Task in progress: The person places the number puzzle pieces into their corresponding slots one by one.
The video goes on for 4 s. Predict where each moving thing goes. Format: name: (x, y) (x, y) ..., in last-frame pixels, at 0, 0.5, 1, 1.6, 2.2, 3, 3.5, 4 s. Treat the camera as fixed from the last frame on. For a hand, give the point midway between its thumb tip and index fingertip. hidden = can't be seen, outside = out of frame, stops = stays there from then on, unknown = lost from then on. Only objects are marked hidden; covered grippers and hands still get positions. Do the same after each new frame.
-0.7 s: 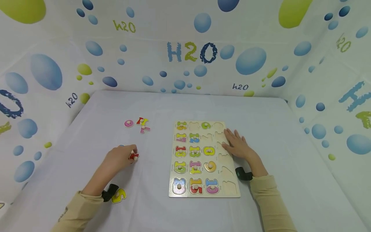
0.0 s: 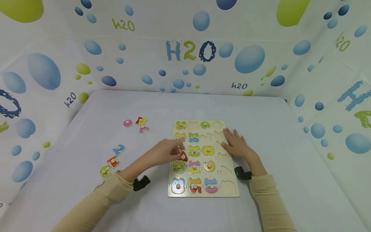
red number 4 piece: (183, 156) (221, 160) (221, 166) (226, 172) stops
yellow number 5 piece: (117, 194) (117, 194) (117, 194) (117, 194) (117, 194) (117, 194) (117, 193) (130, 190)
left hand: (178, 155) (217, 160) (216, 164) (222, 168) (220, 167) (125, 169) (114, 197) (126, 189)

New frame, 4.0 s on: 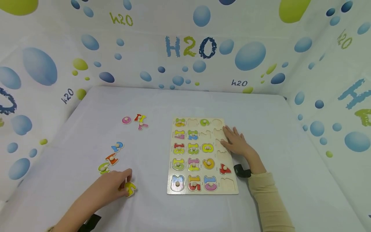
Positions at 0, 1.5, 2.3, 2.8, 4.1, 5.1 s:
yellow number 5 piece: (130, 189) (175, 142) (225, 181) (230, 185) stops
blue number 2 piece: (117, 147) (117, 147) (117, 147) (117, 147) hidden (154, 133)
left hand: (126, 188) (166, 141) (222, 175) (224, 180) unknown

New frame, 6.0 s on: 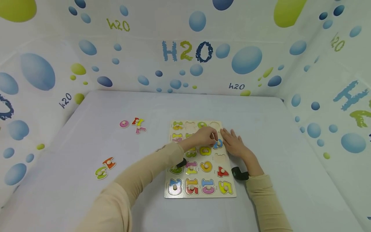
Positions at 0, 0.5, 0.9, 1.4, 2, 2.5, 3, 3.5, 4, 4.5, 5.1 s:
red and yellow number 11 piece: (138, 122) (138, 122) (138, 122) (138, 122) (138, 122) (138, 122) (136, 121) (135, 124) (179, 121) (188, 125) (192, 126)
left hand: (212, 142) (213, 145) (213, 149) (208, 155) (139, 140) (132, 118) (132, 122) (128, 122) (173, 118) (181, 122) (188, 125)

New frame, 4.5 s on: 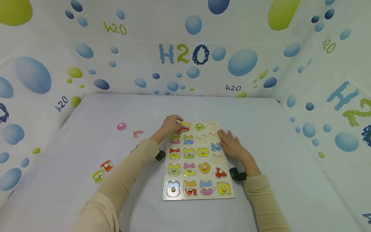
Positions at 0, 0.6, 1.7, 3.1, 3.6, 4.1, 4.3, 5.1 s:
green number 3 piece: (99, 177) (99, 177) (99, 177) (152, 160) (215, 157) (218, 159) stops
left hand: (179, 124) (185, 126) (102, 164) (145, 159) (209, 154) (213, 157) (213, 159) (187, 172)

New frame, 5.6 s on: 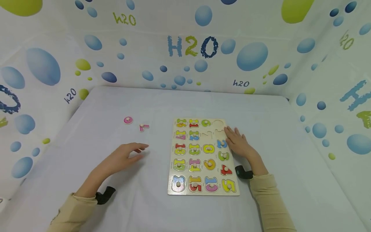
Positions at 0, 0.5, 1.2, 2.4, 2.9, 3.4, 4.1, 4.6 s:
orange number 1 piece: (115, 159) (115, 159) (123, 154) (195, 132) (222, 129) (228, 129) stops
left hand: (140, 152) (111, 163) (121, 155) (190, 129) (217, 128) (220, 127) (219, 128) (164, 120)

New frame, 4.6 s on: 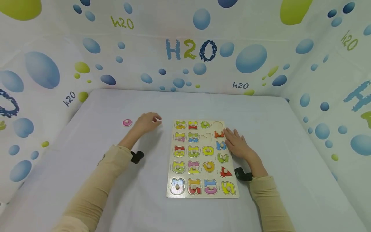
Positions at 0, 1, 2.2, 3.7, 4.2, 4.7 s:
pink number 7 piece: (143, 129) (146, 130) (149, 134) (195, 129) (207, 135) (207, 137)
left hand: (157, 121) (139, 131) (144, 135) (191, 129) (204, 135) (204, 136)

